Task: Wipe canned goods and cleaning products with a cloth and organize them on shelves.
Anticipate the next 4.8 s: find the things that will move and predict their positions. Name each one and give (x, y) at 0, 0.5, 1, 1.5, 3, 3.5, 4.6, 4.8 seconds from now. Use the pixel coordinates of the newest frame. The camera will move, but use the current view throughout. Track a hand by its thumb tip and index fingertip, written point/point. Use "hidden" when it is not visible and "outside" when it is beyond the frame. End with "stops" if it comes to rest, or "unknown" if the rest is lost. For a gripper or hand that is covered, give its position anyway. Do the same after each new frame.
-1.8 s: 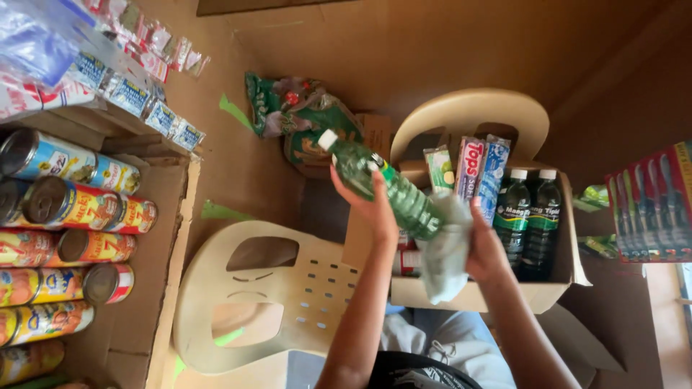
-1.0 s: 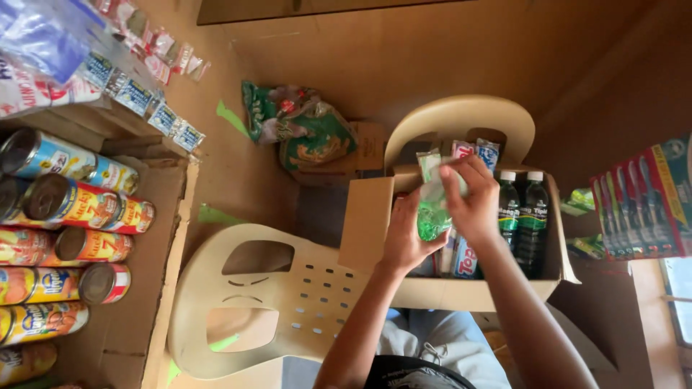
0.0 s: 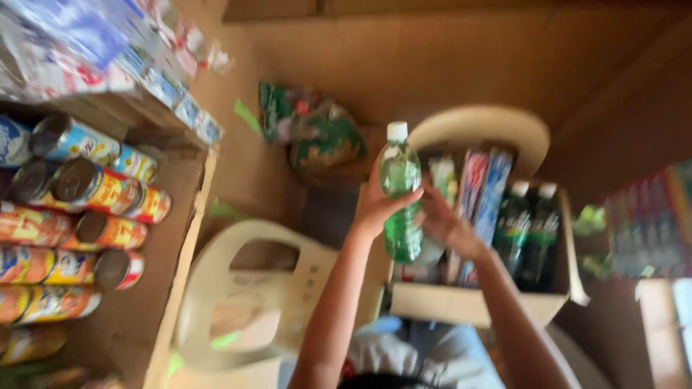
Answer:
light green dishwashing liquid bottle: (400, 197) (409, 135) (368, 70) outside outside hidden hidden hidden
pale wiping cloth: (429, 253) (429, 253) (429, 253) (429, 253) (429, 253) (429, 253) (592, 102) (562, 79)
left hand: (416, 198)/(390, 150) (407, 157)/(400, 126) (385, 102)/(376, 84) (403, 6)/outside (353, 54)/(334, 29) (418, 197)/(416, 177) (504, 225)/(497, 199) (501, 232)/(493, 197)
right hand: (421, 221)/(425, 186) (400, 185)/(434, 138) (407, 152)/(399, 123) (421, 85)/(408, 65) (360, 58)/(356, 26) (436, 167)/(429, 160) (570, 169)/(595, 154) (508, 152)/(523, 147)

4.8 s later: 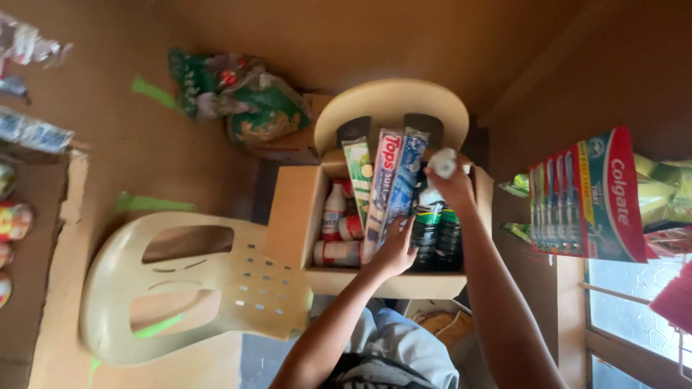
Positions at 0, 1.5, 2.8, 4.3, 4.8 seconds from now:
dark green dishwashing liquid bottle: (426, 225) (396, 227) (421, 202) (405, 207) (415, 198)
pale wiping cloth: (441, 168) (396, 211) (449, 205) (476, 180) (407, 228)
left hand: (418, 250)/(413, 217) (383, 199)/(390, 198) (427, 218)/(399, 182) (404, 221)/(410, 206) (391, 208)/(408, 210)
right hand: (428, 171)/(444, 163) (400, 250)/(395, 210) (444, 218)/(452, 208) (465, 189)/(478, 170) (413, 248)/(408, 216)

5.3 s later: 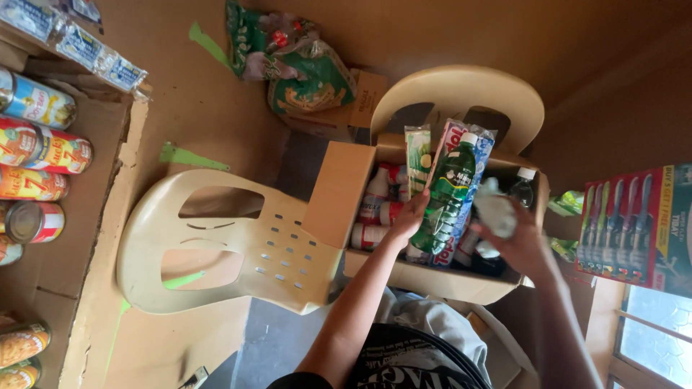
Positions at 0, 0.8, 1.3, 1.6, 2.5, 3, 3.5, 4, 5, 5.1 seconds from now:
dark green dishwashing liquid bottle: (448, 194) (438, 201) (442, 199) (442, 201) (444, 192) (441, 191) (451, 193) (484, 216) stops
pale wiping cloth: (494, 213) (450, 226) (462, 235) (467, 236) (459, 235) (457, 239) (507, 242) (490, 246) (454, 218) (454, 218)
left hand: (428, 192)/(429, 192) (428, 202)/(422, 191) (433, 205)/(422, 189) (427, 203)/(420, 185) (419, 196)/(418, 180) (426, 206)/(414, 179) (449, 218)/(423, 182) (473, 219)/(461, 190) (422, 217)/(420, 194) (430, 220)/(431, 199)
right hand: (476, 228)/(496, 199) (437, 225)/(446, 212) (454, 222)/(452, 216) (461, 226)/(460, 210) (443, 211)/(446, 210) (467, 219)/(459, 214) (518, 224)/(515, 221) (483, 222)/(478, 215) (427, 226)/(425, 213) (431, 222)/(431, 216)

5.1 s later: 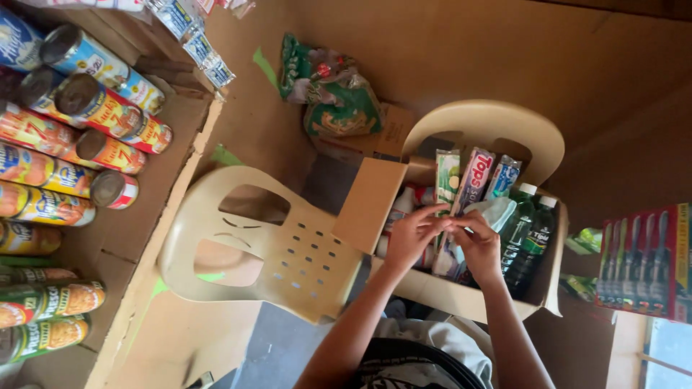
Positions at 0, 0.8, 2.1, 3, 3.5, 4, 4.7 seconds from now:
pale wiping cloth: (490, 215) (490, 215) (490, 215) (490, 215) (490, 215) (490, 215) (545, 248)
left hand: (446, 223)/(447, 205) (442, 226)/(442, 219) (444, 228)/(456, 227) (410, 233)/(410, 224) (398, 234)/(401, 228) (397, 235)/(401, 231) (485, 252)/(476, 227)
right hand: (447, 229)/(447, 222) (496, 211)/(491, 217) (473, 226)/(470, 211) (437, 208)/(447, 211) (429, 196)/(425, 173) (440, 198)/(431, 183) (550, 264)/(552, 257)

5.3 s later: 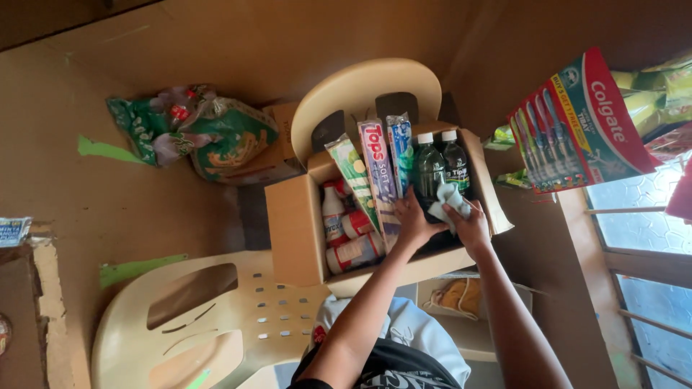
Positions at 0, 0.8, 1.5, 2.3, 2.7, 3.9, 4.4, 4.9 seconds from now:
dark green dishwashing liquid bottle: (430, 178) (402, 196) (362, 195) (367, 212) (362, 197) (344, 206) (356, 210) (350, 212)
pale wiping cloth: (451, 204) (412, 214) (369, 209) (351, 167) (370, 194) (380, 247) (351, 187) (346, 163)
left hand: (448, 228)/(407, 185) (399, 235)/(384, 189) (390, 241)/(369, 205) (358, 222)/(384, 220) (354, 220)/(385, 218) (366, 227)/(355, 227) (350, 220)/(381, 216) (346, 217)/(391, 213)
right hand: (442, 208)/(451, 198) (412, 221)/(415, 205) (389, 226)/(377, 214) (367, 176)/(357, 165) (392, 184)/(395, 167) (389, 248)/(383, 241) (364, 195)/(360, 174) (352, 165)/(345, 156)

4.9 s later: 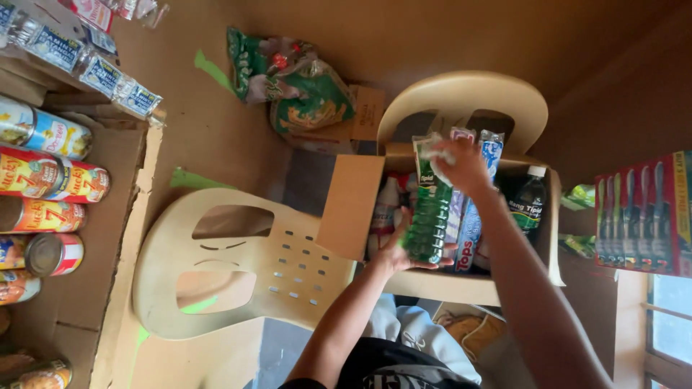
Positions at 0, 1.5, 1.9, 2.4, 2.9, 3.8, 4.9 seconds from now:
dark green dishwashing liquid bottle: (431, 207) (432, 194) (428, 137) (448, 158) (377, 151) outside outside
pale wiping cloth: (438, 158) (437, 118) (440, 158) (449, 196) (463, 237) hidden hidden
left hand: (401, 208)/(446, 224) (404, 199)/(438, 208) (415, 154)/(441, 155) (416, 147)/(452, 152) (388, 156)/(364, 140) outside outside
right hand: (435, 162)/(433, 150) (434, 115)/(445, 104) (446, 162)/(454, 142) (462, 214)/(457, 197) (455, 178)/(452, 163) outside outside

